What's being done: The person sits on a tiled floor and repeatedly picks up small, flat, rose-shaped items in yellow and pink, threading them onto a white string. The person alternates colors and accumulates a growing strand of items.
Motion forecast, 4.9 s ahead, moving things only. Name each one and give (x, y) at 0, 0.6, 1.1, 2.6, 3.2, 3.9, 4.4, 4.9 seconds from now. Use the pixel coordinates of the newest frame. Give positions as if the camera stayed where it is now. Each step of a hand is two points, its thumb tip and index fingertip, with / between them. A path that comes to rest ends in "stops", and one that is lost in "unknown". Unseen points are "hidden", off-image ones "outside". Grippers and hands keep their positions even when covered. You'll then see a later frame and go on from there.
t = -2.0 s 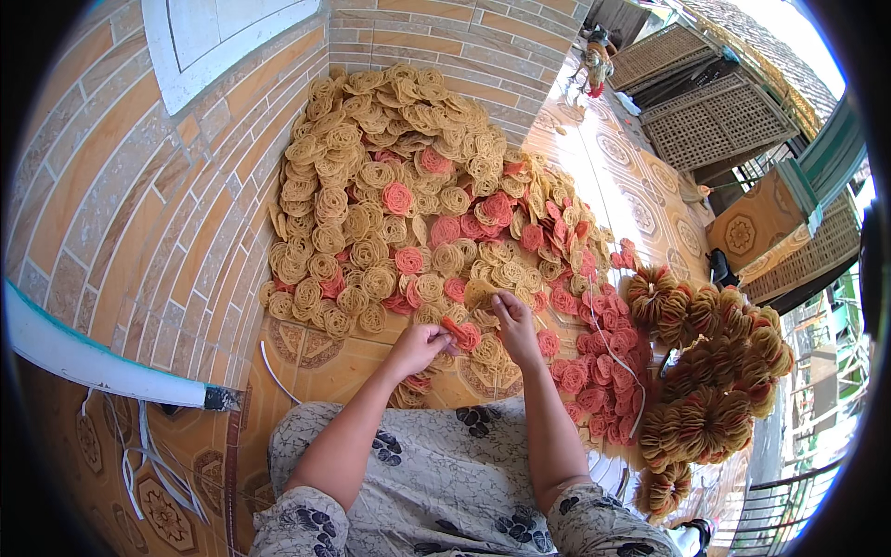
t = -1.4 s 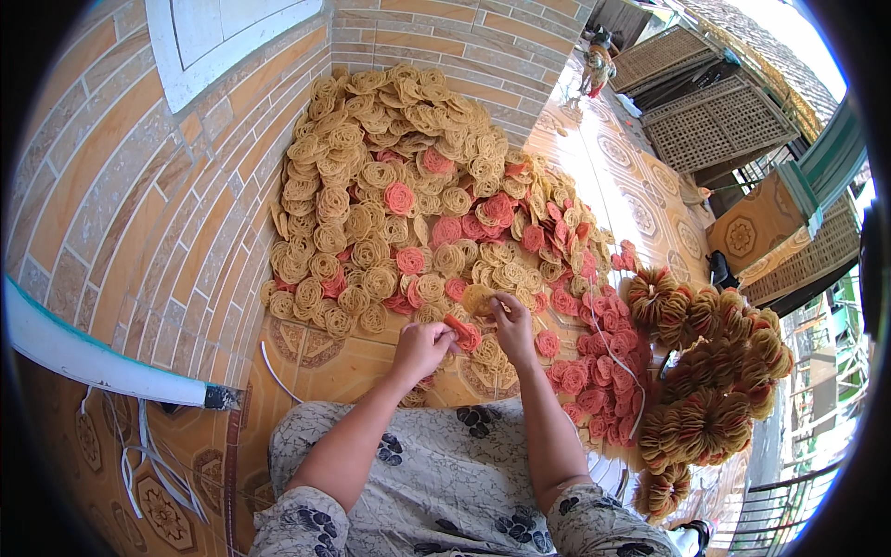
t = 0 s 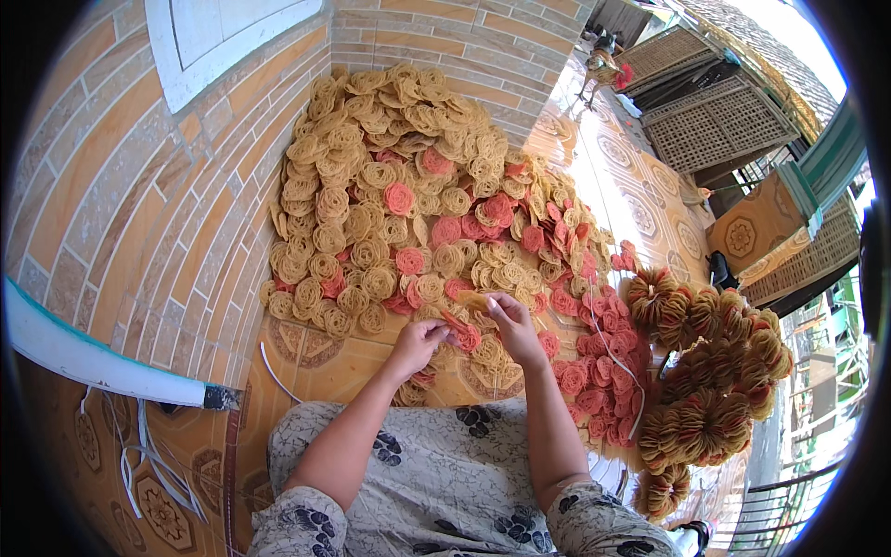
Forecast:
yellow rose cracker: hidden hidden hidden hidden (477, 297) (473, 302) (473, 296) (460, 324)
left hand: (447, 329)/(454, 329) (458, 326)/(457, 310) (448, 338)/(440, 336) stops

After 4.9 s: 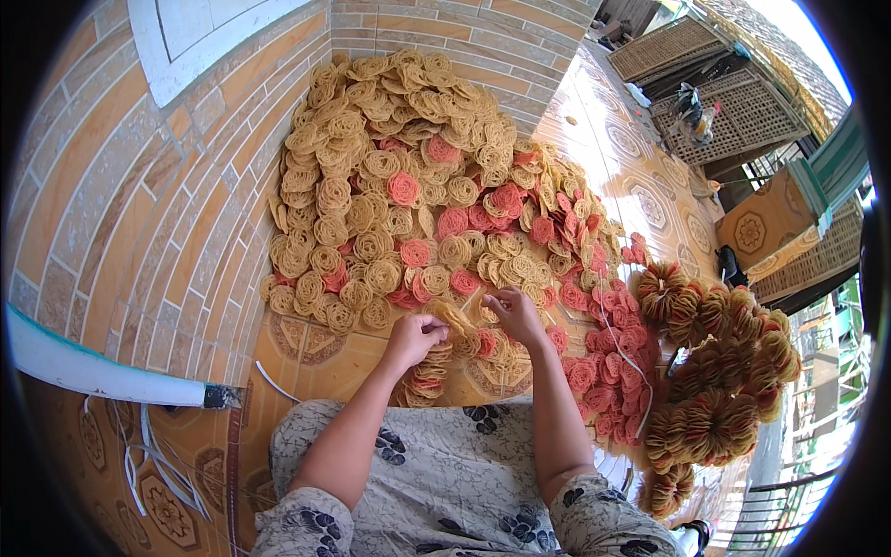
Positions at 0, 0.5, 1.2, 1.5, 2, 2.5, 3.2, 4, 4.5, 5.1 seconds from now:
yellow rose cracker: hidden (480, 289) (484, 289) (480, 290) (475, 323) hidden hidden hidden hidden hidden
yellow rose cracker: hidden hidden hidden hidden (507, 300) (472, 310) (476, 316) hidden hidden hidden
yellow rose cracker: hidden hidden hidden hidden hidden hidden (500, 287) (492, 286) (475, 301) hidden
left hand: (446, 331)/(444, 329) (446, 332)/(444, 331) (445, 333)/(444, 331) (448, 333)/(445, 332) (453, 336)/(450, 332) (454, 335)/(452, 332) (455, 337)/(452, 333) (453, 333)/(449, 330) (450, 332)/(448, 327) (472, 331)/(469, 323)
right hand: (484, 306)/(488, 305) (495, 290)/(498, 287) (495, 291)/(498, 294) (488, 296)/(491, 296) (511, 296)/(514, 293) (495, 296)/(486, 296) (512, 285)/(514, 285) (507, 285)/(507, 288) (483, 298)/(487, 291) (506, 283)/(518, 276)

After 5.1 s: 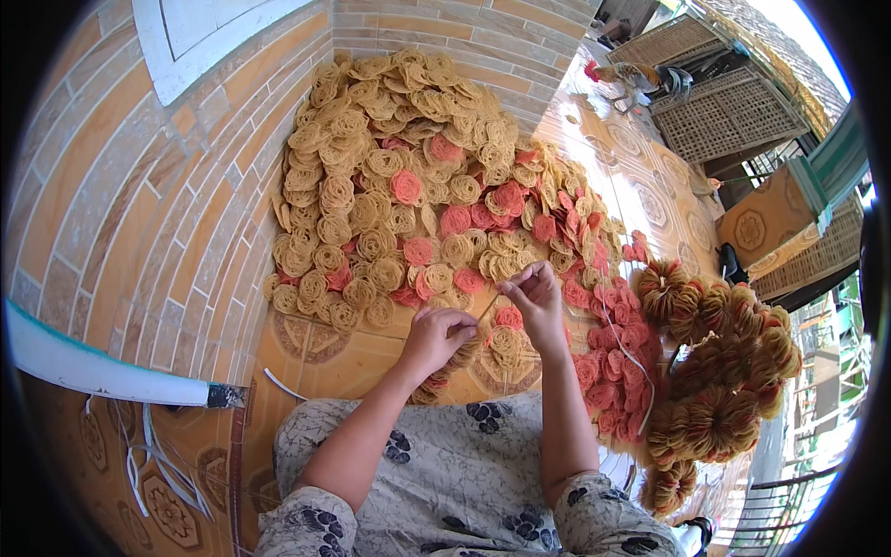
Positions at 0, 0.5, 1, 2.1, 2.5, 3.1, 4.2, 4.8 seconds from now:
white string with threaded rose crackers: (439, 376) (425, 373) (426, 374) (427, 379) (427, 379) (427, 360) stops
pink rose cracker: hidden (487, 292) (480, 285) (455, 319) (455, 318) (431, 302) hidden hidden
pink rose cracker: hidden hidden hidden (480, 272) (485, 272) (434, 296) hidden hidden
yellow rose cracker: hidden hidden hidden hidden hidden hidden (457, 279) (460, 298)
left hand: (475, 328)/(472, 320) (444, 326)/(446, 327) (446, 327)/(448, 329) (451, 323)/(450, 324) (450, 322)/(451, 322) (432, 308)/(431, 310) (444, 314)/(443, 314) (446, 318)/(445, 318)
right hand: (509, 281)/(521, 273) (492, 295)/(501, 290) (488, 291)/(495, 287) (499, 268)/(494, 272) (500, 271)/(498, 273) (455, 273)/(469, 252) (480, 275)/(474, 264) (521, 268)/(519, 260)

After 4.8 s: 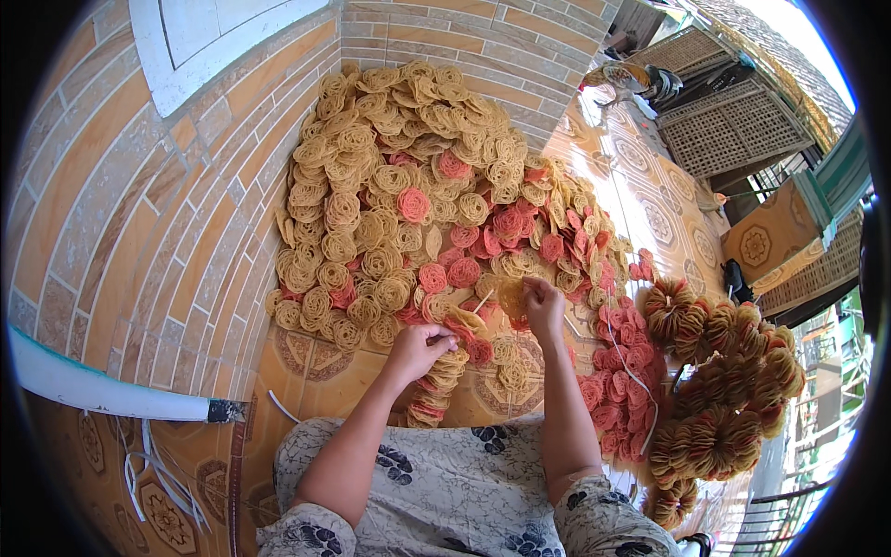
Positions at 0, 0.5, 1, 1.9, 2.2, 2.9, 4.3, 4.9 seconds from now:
yellow rose cracker: (512, 295) (490, 292) (488, 285) (485, 286) (489, 286) hidden hidden hidden
left hand: (451, 339)/(451, 338) (456, 341)/(455, 339) (457, 343)/(455, 339) (459, 341)/(457, 340) (456, 340)/(456, 338) (436, 332)/(435, 332) (448, 332)/(448, 333) (474, 332)/(479, 318)
right hand: (527, 288)/(526, 280) (511, 283)/(512, 272) (507, 287)/(508, 276) (502, 291)/(503, 279) (506, 283)/(509, 272) (492, 290)/(506, 282) (483, 293)/(493, 289) (487, 295)/(503, 287)

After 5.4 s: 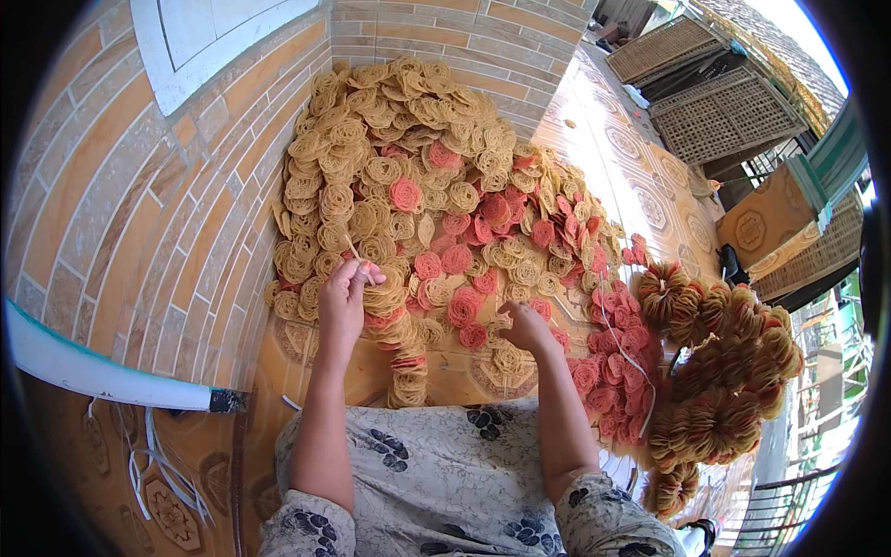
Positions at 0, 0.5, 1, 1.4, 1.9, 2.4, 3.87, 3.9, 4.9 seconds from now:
white string with threaded rose crackers: (400, 338) (381, 344) (378, 345) (378, 345) (375, 346) (421, 312) (455, 368) (450, 370) (420, 401)
yellow rose cracker: hidden (468, 285) (454, 284) (454, 280) (437, 295) hidden hidden hidden hidden
left hand: (368, 268)/(377, 274) (436, 313)/(439, 317) (436, 311)/(436, 316) (435, 310)/(436, 315) (434, 313)/(432, 315) (373, 373)/(374, 364) (307, 315)/(313, 325) (313, 311)/(320, 321) (443, 351)/(449, 346)
right hand: (496, 328)/(503, 314) (485, 288)/(490, 287) (472, 291)/(478, 287) (472, 292)/(477, 289) (449, 293)/(451, 298) (514, 274)/(514, 281) (582, 257)/(575, 264) (569, 266)/(564, 272) (466, 289)/(463, 302)

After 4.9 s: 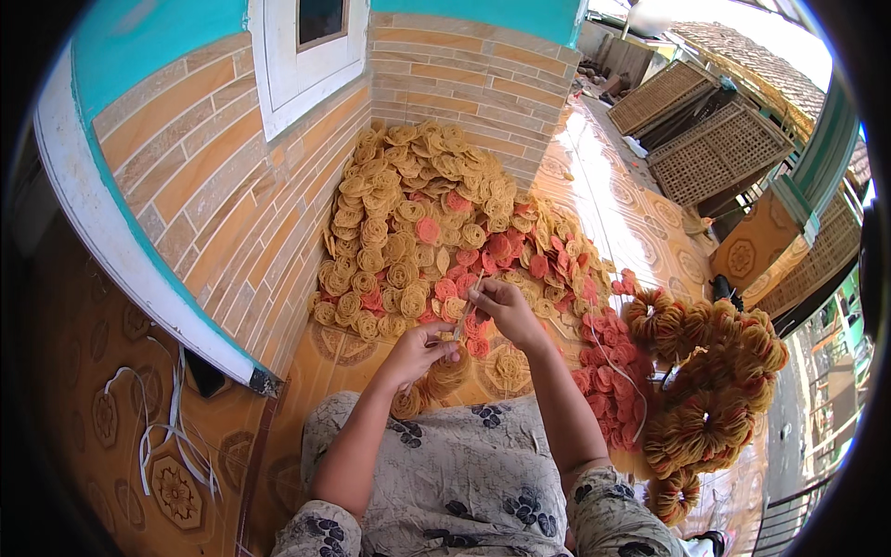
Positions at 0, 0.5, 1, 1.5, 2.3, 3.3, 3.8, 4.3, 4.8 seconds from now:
pink rose cracker: hidden (474, 319) (474, 302) (451, 338) (450, 327) hidden hidden hidden hidden
pink rose cracker: hidden hidden hidden (484, 306) (455, 320) hidden hidden hidden hidden
small bunch of yellow rose crackers: hidden hidden hidden hidden (509, 282) (501, 300) (491, 301) (498, 299) (500, 302)
right hand: (473, 292)/(470, 304) (482, 318)/(486, 312) (484, 298)/(487, 301) (492, 305)/(495, 303) (503, 282)/(516, 266) (503, 307)/(507, 298) (499, 304)/(499, 296) (509, 295)/(498, 292) (511, 298)/(503, 297)

